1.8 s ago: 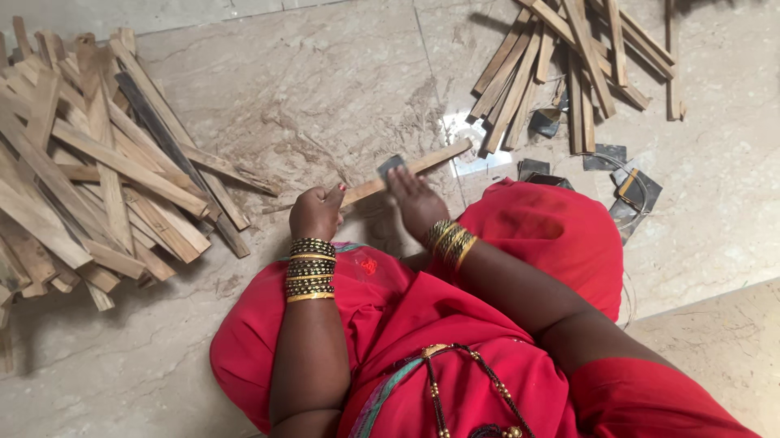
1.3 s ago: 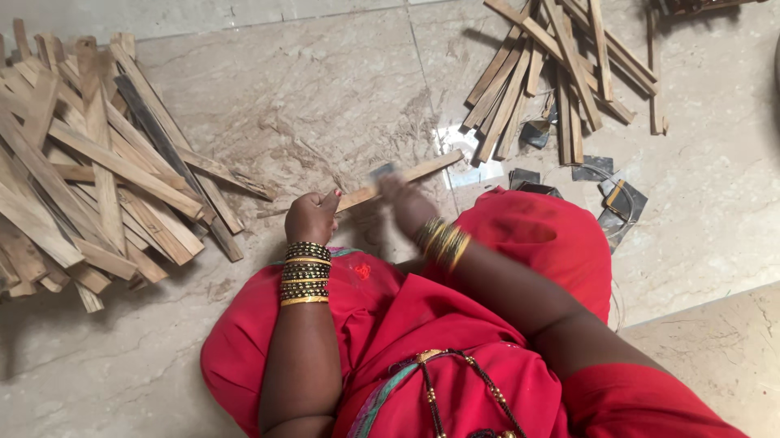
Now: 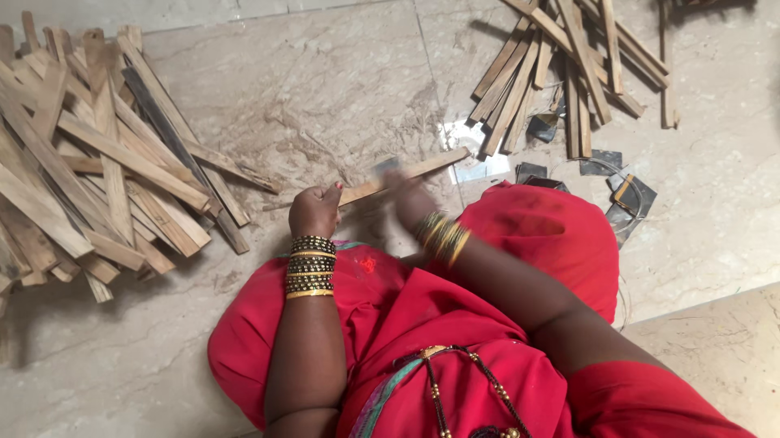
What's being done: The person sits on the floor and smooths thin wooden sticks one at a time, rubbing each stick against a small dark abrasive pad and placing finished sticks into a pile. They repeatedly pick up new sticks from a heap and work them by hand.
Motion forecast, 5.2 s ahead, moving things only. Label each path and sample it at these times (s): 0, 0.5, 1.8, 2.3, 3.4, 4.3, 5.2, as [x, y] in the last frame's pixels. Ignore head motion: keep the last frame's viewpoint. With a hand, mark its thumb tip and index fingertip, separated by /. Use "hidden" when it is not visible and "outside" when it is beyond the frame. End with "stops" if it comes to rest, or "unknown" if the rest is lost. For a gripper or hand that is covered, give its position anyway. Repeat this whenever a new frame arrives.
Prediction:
thin wooden stick: [397, 176] [396, 176] [401, 172] [397, 163] [390, 158] [394, 161] [394, 164]
small dark abrasive pad: [388, 170] [457, 148] [466, 147] [377, 161] [442, 125] [367, 167] [431, 125]
left hand: [341, 183]/[336, 210] [343, 182]/[338, 210] [348, 182]/[342, 202] [362, 197]/[347, 188] [361, 191]/[346, 185] [360, 197]/[345, 190] [362, 196]/[347, 191]
right hand: [394, 190]/[392, 168] [454, 139]/[457, 146] [452, 153]/[458, 141] [405, 190]/[378, 162] [439, 144]/[437, 123] [399, 190]/[369, 168] [437, 142]/[425, 128]

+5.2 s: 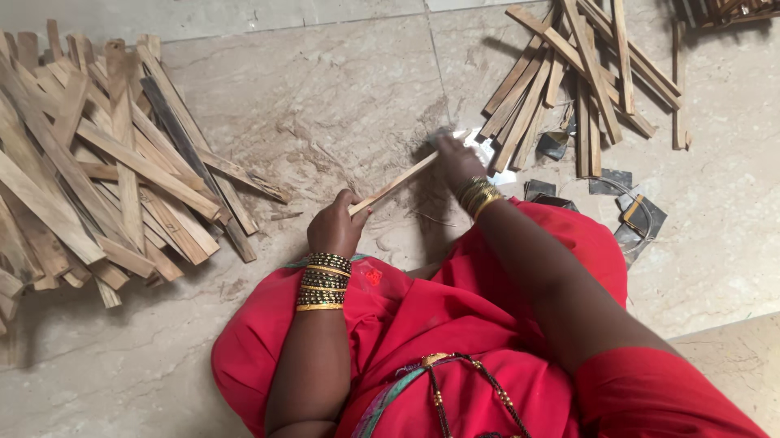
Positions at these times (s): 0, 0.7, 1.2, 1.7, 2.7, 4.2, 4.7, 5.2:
small dark abrasive pad: [440, 139] [382, 185] [414, 164] [460, 141] [383, 186] [562, 127] hidden hidden
left hand: [370, 208]/[355, 203] [364, 213]/[354, 207] [365, 215]/[357, 206] [365, 214]/[357, 206] [369, 212]/[361, 202] [274, 190]/[245, 162] [325, 208]/[300, 166] [340, 217]/[325, 186]
right hand: [445, 156]/[435, 141] [416, 201]/[384, 185] [420, 184]/[413, 164] [458, 156]/[455, 134] [407, 203]/[384, 179] [567, 126]/[567, 125] [511, 141]/[523, 139] [487, 157]/[499, 155]

